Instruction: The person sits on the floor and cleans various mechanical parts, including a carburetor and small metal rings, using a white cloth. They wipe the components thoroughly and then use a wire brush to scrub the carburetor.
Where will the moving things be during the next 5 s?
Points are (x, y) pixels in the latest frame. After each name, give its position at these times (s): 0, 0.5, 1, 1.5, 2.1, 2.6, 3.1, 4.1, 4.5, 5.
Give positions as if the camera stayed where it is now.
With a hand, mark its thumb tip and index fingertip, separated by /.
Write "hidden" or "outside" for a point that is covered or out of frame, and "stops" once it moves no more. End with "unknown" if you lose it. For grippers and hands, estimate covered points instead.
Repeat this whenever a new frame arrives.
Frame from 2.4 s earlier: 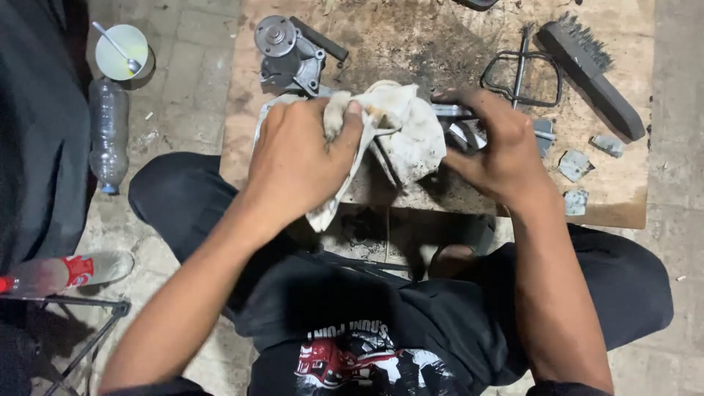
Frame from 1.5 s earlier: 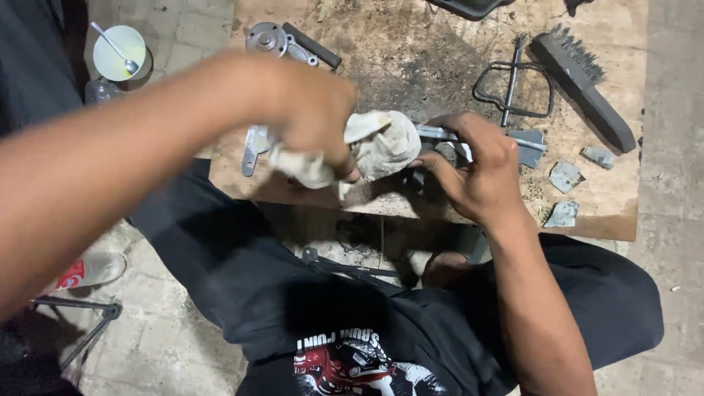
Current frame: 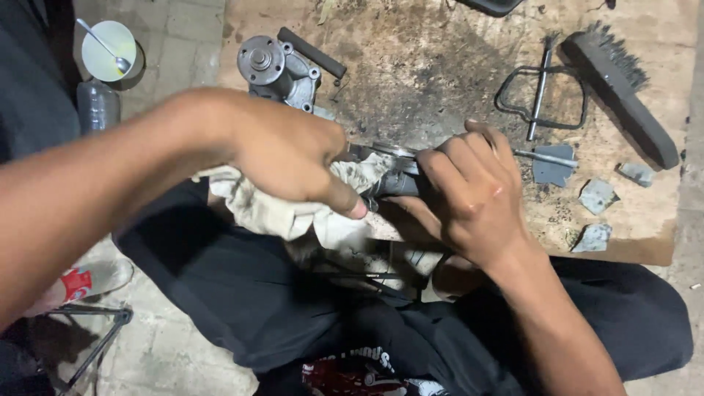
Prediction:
stained white cloth: (297, 209) (251, 149) (378, 224) (325, 232) (251, 162) (355, 224) (347, 226) (342, 219) (277, 146) (225, 225)
long grey metal engine assembly: (396, 174) (389, 181) (395, 184) (382, 187) (387, 185) (394, 195) (387, 200) (385, 192) (389, 193) (397, 203)
short black rubber hose: hidden (364, 183) hidden hidden hidden hidden hidden hidden hidden (299, 189)
left hand: (347, 209)/(296, 188) (315, 174)/(313, 171) (329, 190)/(325, 178) (308, 240)/(274, 230) (324, 179)/(324, 187) (325, 244)/(321, 212) (303, 214)/(312, 212) (309, 229)/(274, 219) (330, 180)/(327, 184) (206, 282)/(240, 251)
right hand: (391, 195)/(418, 158) (391, 199)/(417, 162) (389, 202)/(413, 174) (389, 203)/(417, 190) (397, 205)/(421, 185) (416, 197)/(425, 199) (403, 212)/(417, 196) (392, 214)/(410, 190) (404, 221)/(414, 196) (432, 227)/(445, 215)

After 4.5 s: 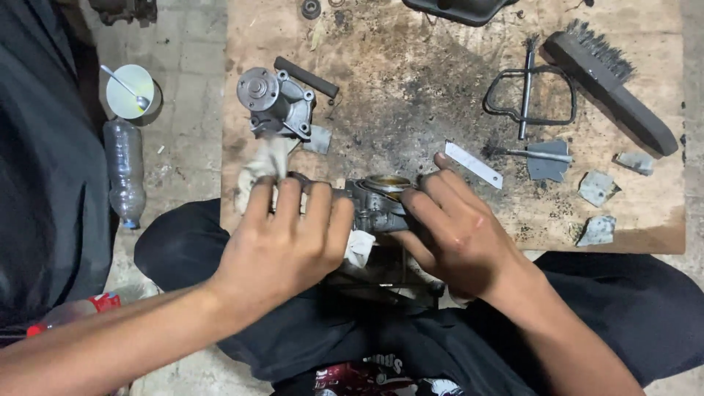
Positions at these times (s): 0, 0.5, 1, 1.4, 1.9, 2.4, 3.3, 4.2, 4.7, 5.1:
stained white cloth: (269, 171) (230, 246) (221, 210) (288, 176) (342, 222) (391, 175) (499, 196) (452, 172) (449, 190) (431, 227)
long grey metal engine assembly: (380, 206) (387, 214) (458, 129) (461, 134) stops
short black rubber hose: hidden (298, 207) (235, 166) (269, 125) (379, 203) (353, 138) (260, 82) (412, 197) hidden hidden
metal ring hose clamp: hidden hidden hidden hidden (357, 197) (381, 193) hidden (415, 185) hidden hidden
left hand: (321, 198)/(319, 202) (213, 300)/(247, 269) (243, 210)/(247, 204) (282, 182)/(289, 113) (392, 239)/(391, 187) (367, 147)/(381, 123) (291, 102)/(299, 82) (388, 259)/(395, 186) (403, 259)/(389, 246) (400, 313)/(404, 315)
right hand: (400, 231)/(406, 206) (425, 235)/(435, 223) (496, 176)/(529, 152) (505, 177)/(534, 153) (525, 189)/(563, 166) (432, 225)/(434, 212) (519, 272)/(528, 244) (421, 218)/(431, 219) (407, 230)/(432, 227) (460, 292)/(481, 289)

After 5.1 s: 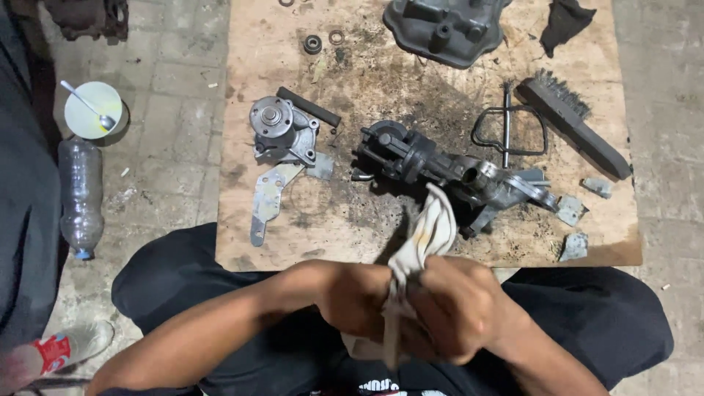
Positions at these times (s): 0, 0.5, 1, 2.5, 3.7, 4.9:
stained white cloth: (418, 247) (436, 234) (425, 248) (450, 252) (402, 242) (406, 275)
short black rubber hose: hidden hidden hidden (413, 283) hidden (391, 299)
left hand: (392, 331)/(396, 333) (393, 271)/(392, 265) (402, 341)/(417, 334) (405, 309)/(401, 295) (394, 292)/(379, 266) (393, 327)/(392, 315)
right hand: (451, 303)/(466, 300) (438, 237)/(431, 244) (432, 294)/(431, 291) (545, 229)/(513, 243) (413, 241)/(406, 229) (408, 291)/(411, 291)

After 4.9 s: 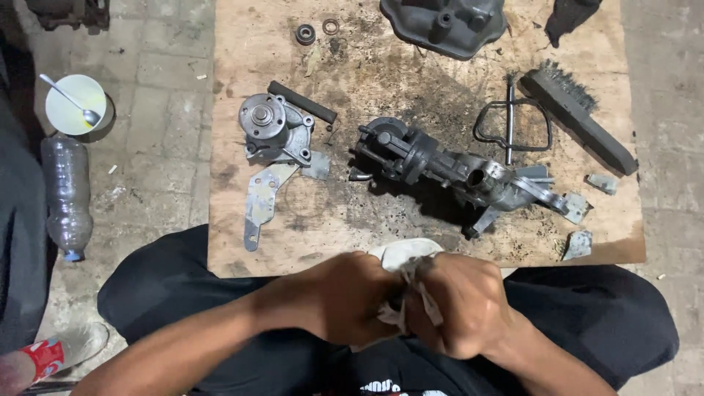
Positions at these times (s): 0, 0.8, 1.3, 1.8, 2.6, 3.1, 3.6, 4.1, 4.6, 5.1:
stained white cloth: (409, 275) (400, 253) (375, 240) (367, 241) (370, 220) (466, 229) (383, 266) (380, 279) (399, 283) (475, 256)
short black rubber hose: (394, 299) (374, 226) (361, 207) (338, 197) (384, 248) (389, 249) hidden hidden hidden (381, 262)
left hand: (395, 328)/(394, 315) (361, 258)/(368, 224) (356, 246)/(351, 196) (359, 210)/(355, 211) (393, 278)/(367, 262) (385, 277)/(386, 251) (395, 315)/(421, 271) (366, 298)/(365, 289) (381, 259)/(382, 232) (391, 285)/(376, 275)
right hand: (411, 291)/(415, 292) (411, 232)/(405, 247) (389, 224)/(397, 199) (384, 208)/(392, 201) (384, 216)/(392, 211) (549, 226)/(533, 215) (404, 283)/(411, 254) (419, 302)/(403, 295) (417, 292)/(413, 279) (517, 271)/(493, 251)

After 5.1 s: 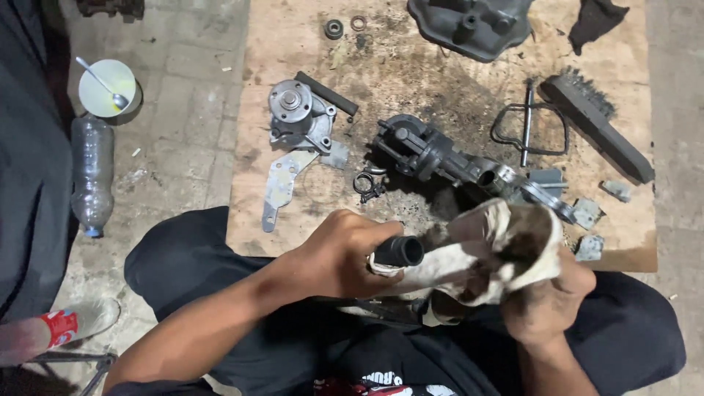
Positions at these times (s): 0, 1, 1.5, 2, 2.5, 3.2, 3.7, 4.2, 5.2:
stained white cloth: (489, 253) (441, 217) (501, 229) (438, 197) (415, 236) (475, 226) (496, 251) (556, 268) (405, 293)
short black rubber hose: (396, 252) (412, 234) (419, 225) (417, 232) (417, 246) (418, 265) (276, 162) (359, 185) hidden
left hand: (405, 275)/(391, 263) (430, 231)/(424, 207) (424, 252)/(415, 234) (418, 259)/(401, 236) (431, 285)/(432, 253) (400, 286)/(409, 258) (305, 145)/(299, 139) (355, 160)/(392, 170) (418, 208)/(403, 208)
right hand: (531, 270)/(507, 251) (440, 238)/(451, 239) (499, 251)/(523, 249) (472, 197)/(469, 209) (459, 261)/(453, 231) (524, 218)/(524, 224) (643, 289)/(682, 268) (585, 296)/(578, 254) (406, 265)/(400, 250)

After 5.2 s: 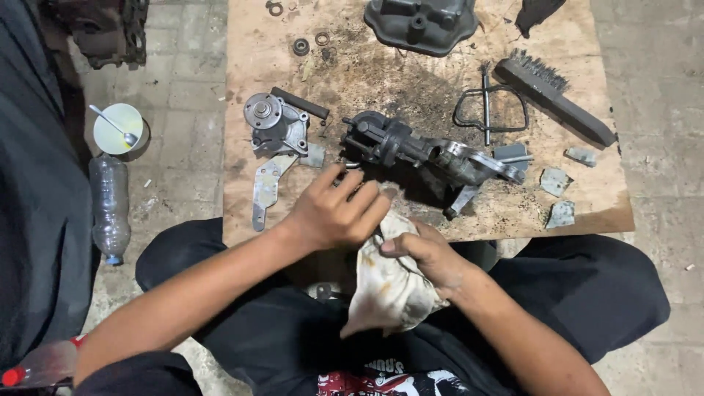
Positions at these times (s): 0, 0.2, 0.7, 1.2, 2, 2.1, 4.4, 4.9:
stained white cloth: (391, 280) (393, 283) (397, 252) (381, 255) (410, 220) (395, 231) (400, 334) (415, 358)
short black rubber hose: hidden hidden (373, 242) (353, 262) (351, 231) (358, 237) hidden hidden
left hand: (383, 194)/(372, 197) (374, 198)/(361, 210) (355, 228)/(354, 221) (343, 282)/(321, 272) (353, 251)/(341, 245) (359, 263)/(344, 251) (350, 376)/(412, 351) outside/(380, 395)
right hand: (387, 253)/(384, 241) (387, 256)/(386, 254) (396, 273)/(392, 273) (388, 290)/(385, 265) (444, 264)/(401, 236) (390, 260)/(386, 241) (439, 313)/(436, 310) (455, 360)/(437, 365)

